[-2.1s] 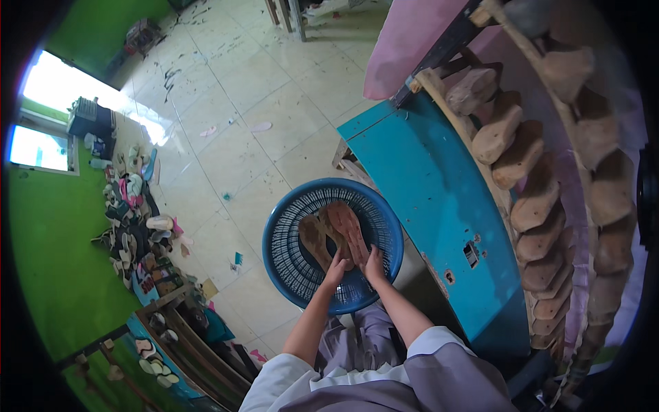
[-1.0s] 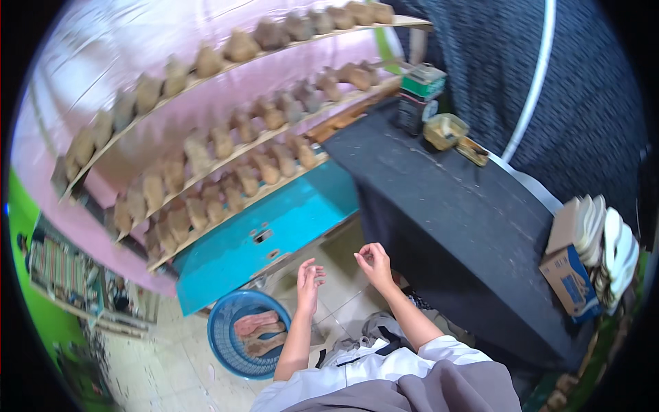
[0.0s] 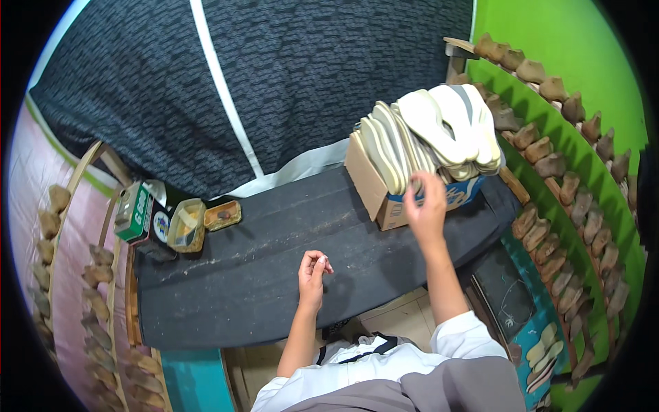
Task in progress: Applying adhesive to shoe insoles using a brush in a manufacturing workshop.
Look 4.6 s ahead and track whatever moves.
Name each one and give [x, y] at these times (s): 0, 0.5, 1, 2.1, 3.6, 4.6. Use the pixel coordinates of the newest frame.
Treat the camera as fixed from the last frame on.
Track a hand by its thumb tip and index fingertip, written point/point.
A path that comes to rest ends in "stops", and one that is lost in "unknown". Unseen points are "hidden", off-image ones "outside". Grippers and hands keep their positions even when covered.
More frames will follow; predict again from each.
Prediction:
tan and white shoe insole: [428, 124] [429, 121] [429, 108] [218, 276] [231, 270] [229, 271]
glue brush with dark red handle: [223, 215] [223, 215] [223, 215] [223, 215] [234, 214] [204, 247]
left hand: [322, 258]/[324, 259] [331, 246]/[333, 248] [316, 249]/[318, 251] [214, 274]/[215, 264] [227, 270]/[243, 261] [223, 270]/[227, 260]
right hand: [411, 189]/[416, 177] [439, 156]/[452, 135] [446, 141]/[456, 132] [248, 285]/[249, 284] [241, 218]/[233, 212] [209, 257]/[206, 247]

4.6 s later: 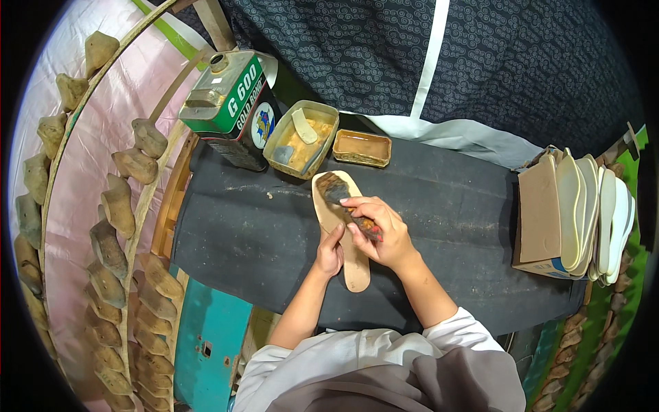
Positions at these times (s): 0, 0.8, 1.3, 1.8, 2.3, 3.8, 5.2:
glue brush with dark red handle: [352, 210] [352, 212] [350, 218] [353, 217] [361, 202] [362, 201] [352, 213]
left hand: [337, 224]/[343, 209] [334, 224]/[341, 208] [335, 226]/[340, 210] [341, 229]/[337, 208] [305, 222]/[331, 204] [303, 222]/[333, 203] [291, 223]/[320, 203]

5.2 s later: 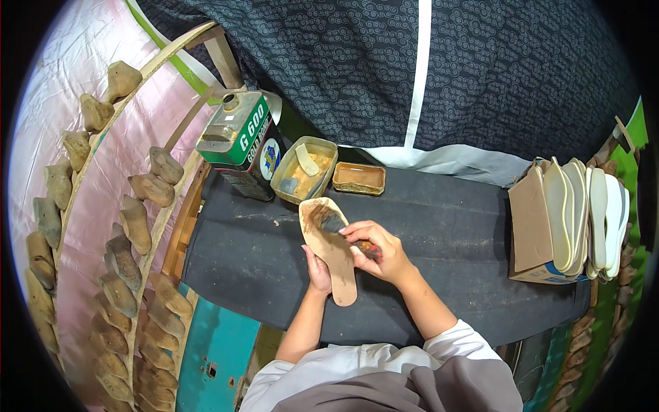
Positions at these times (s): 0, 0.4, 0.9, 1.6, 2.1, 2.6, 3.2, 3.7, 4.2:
tan and white shoe insole: [332, 248] [340, 252] [369, 245] [390, 236] [384, 241] [370, 243] [358, 243] [360, 243] [372, 244]
glue brush with dark red handle: [347, 233] [378, 220] [394, 266] [411, 271] [427, 246] [421, 265] [421, 262] [411, 273] [413, 282]
left hand: [295, 247]/[322, 229] [301, 253]/[349, 235] [330, 240]/[376, 221] [353, 239]/[404, 222] [346, 240]/[389, 217] [327, 247]/[367, 219] [314, 252]/[350, 216] [319, 244]/[361, 214] [332, 246]/[382, 221]
right hand: [352, 251]/[352, 241] [380, 242]/[385, 230] [396, 292]/[402, 279] [414, 298]/[420, 284] [426, 273]/[437, 262] [422, 289]/[430, 278] [419, 290]/[426, 280] [418, 296]/[422, 290] [422, 303]/[423, 299]

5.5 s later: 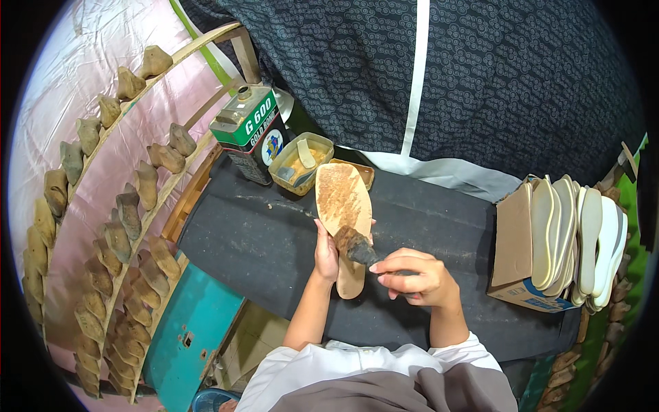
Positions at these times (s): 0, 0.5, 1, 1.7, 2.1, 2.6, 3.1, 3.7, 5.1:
tan and white shoe insole: [346, 226] [336, 221] [335, 223] [346, 229] [360, 239] [362, 239] [359, 236] [351, 233] [291, 212]
glue brush with dark red handle: [375, 262] [388, 248] [380, 270] [397, 257] [426, 232] [430, 234] [422, 238] [409, 241] [379, 264]
left hand: [313, 220]/[358, 209] [296, 220]/[335, 198] [302, 220]/[345, 203] [312, 222]/[352, 210] [325, 235]/[366, 227] [329, 234]/[368, 226] [326, 231]/[370, 222] [318, 240]/[360, 220] [255, 224]/[280, 187]
right hand: [396, 287]/[384, 280] [401, 277]/[395, 266] [396, 290]/[390, 285] [399, 279]/[403, 268] [436, 250]/[443, 236] [441, 240]/[443, 232] [437, 246]/[441, 239] [417, 246]/[423, 239] [385, 254]/[386, 258]

